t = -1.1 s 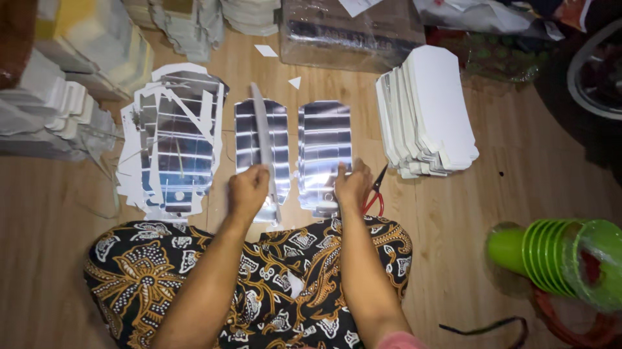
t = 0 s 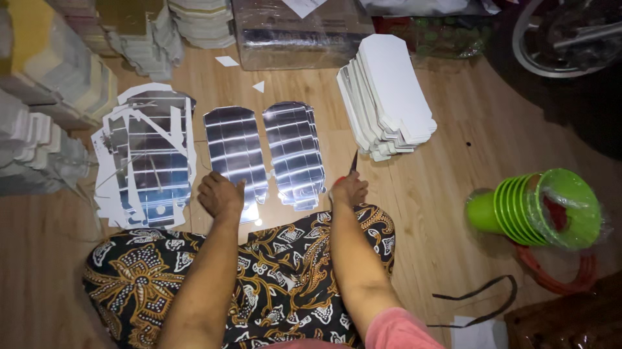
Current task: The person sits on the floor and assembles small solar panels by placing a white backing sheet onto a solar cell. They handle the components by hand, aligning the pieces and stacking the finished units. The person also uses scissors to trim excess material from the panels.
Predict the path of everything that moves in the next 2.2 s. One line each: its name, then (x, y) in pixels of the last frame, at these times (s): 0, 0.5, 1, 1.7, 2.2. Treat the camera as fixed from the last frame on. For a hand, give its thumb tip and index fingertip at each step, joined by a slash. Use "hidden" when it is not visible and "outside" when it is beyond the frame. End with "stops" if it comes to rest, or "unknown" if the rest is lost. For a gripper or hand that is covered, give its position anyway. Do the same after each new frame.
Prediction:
bundle of shiny silver panels with white backing: (235, 158) (238, 156) (244, 164) (267, 167) (269, 160)
red-handled scissors: (351, 177) (371, 182) stops
left hand: (244, 183)/(210, 175) (246, 184)/(211, 179) (229, 168)/(226, 170) (272, 185)/(269, 187) (263, 181)/(271, 169)
right hand: (345, 178)/(355, 175) (342, 177)/(351, 175) (285, 169)/(282, 164) (272, 174)/(266, 168) (274, 172)/(267, 167)

